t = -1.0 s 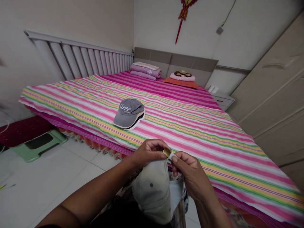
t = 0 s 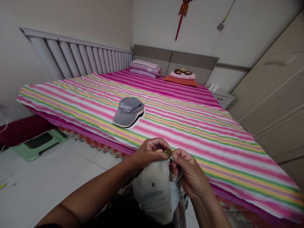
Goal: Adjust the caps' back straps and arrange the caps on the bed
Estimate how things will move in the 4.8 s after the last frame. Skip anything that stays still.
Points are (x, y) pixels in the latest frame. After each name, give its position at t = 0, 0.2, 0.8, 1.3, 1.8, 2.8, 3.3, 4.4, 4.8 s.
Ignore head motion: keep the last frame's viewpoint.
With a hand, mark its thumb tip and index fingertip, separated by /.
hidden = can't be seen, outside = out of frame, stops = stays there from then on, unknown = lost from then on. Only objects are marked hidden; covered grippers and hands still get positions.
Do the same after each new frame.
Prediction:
white baseball cap with dark logo: (156, 189) (155, 189) (156, 188) (156, 188) (154, 188) (156, 186) (161, 190) (162, 191) (160, 192)
left hand: (169, 158)/(169, 150) (169, 156)/(169, 149) (168, 155)/(169, 149) (168, 154)/(169, 149) (167, 154)/(167, 148) (170, 149)/(171, 145) (171, 154)/(172, 151) (173, 158)/(173, 152) (172, 159)/(171, 153)
right hand: (173, 153)/(175, 160) (173, 153)/(174, 160) (173, 153)/(174, 159) (171, 154)/(172, 159) (170, 154)/(171, 161) (179, 152)/(176, 163) (177, 158)/(179, 167) (178, 157)/(181, 169) (174, 156)/(175, 163)

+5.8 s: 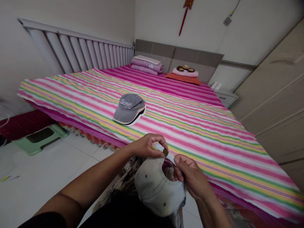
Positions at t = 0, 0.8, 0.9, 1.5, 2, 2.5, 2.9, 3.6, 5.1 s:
white baseball cap with dark logo: (159, 187) (157, 187) (157, 187) (158, 186) (159, 184) (158, 186) (168, 187) (166, 189) (169, 194)
left hand: (165, 157)/(167, 150) (167, 158)/(169, 151) (167, 158)/(169, 151) (167, 156)/(169, 150) (165, 141)/(167, 147) (159, 163)/(163, 153) (165, 157)/(168, 149) (167, 158)/(169, 158) (174, 155)/(174, 159)
right hand: (174, 156)/(177, 168) (171, 152)/(172, 160) (171, 153)/(173, 161) (172, 154)/(174, 163) (177, 148)/(176, 166) (178, 164)/(170, 168) (190, 155)/(188, 163) (175, 159)/(180, 165) (181, 155)/(185, 170)

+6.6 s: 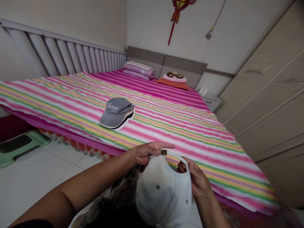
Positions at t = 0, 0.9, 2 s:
white baseball cap with dark logo: (164, 191) (158, 191) (148, 182)
left hand: (160, 153)/(173, 147) (154, 154)/(166, 142) (134, 155)/(145, 152)
right hand: (188, 163)/(185, 167) (180, 170)/(176, 172) (170, 155)/(166, 153)

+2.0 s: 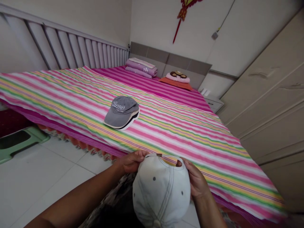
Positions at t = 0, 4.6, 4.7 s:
white baseball cap with dark logo: (161, 191) (179, 158) (190, 156)
right hand: (185, 162)/(180, 159) (191, 186)/(185, 175) (199, 182)/(192, 171)

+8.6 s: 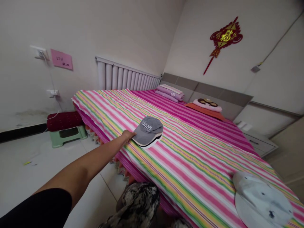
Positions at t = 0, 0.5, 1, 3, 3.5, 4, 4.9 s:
gray "Always" baseball cap: (148, 130) (150, 127) (167, 128) (166, 204) (169, 206) (178, 219) outside
left hand: (136, 133)/(132, 135) (136, 124)/(138, 126) (153, 139)/(156, 130) unknown

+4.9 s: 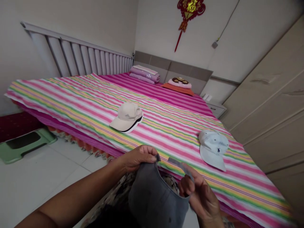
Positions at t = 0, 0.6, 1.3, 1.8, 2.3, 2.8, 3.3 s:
gray "Always" baseball cap: (157, 198) (156, 202) (153, 203) (152, 204) (153, 205) (154, 204) (156, 203)
left hand: (156, 160)/(157, 159) (163, 165)/(163, 165) (162, 165)/(163, 162) (162, 165)/(163, 162) (163, 166)/(164, 162) (163, 166)/(161, 161) (162, 162)/(162, 164)
right hand: (205, 184)/(185, 165) (177, 170)/(175, 175) (168, 166)/(168, 171) (167, 166)/(167, 174) (167, 166)/(166, 170) (168, 168)/(170, 167) (163, 172)/(166, 161)

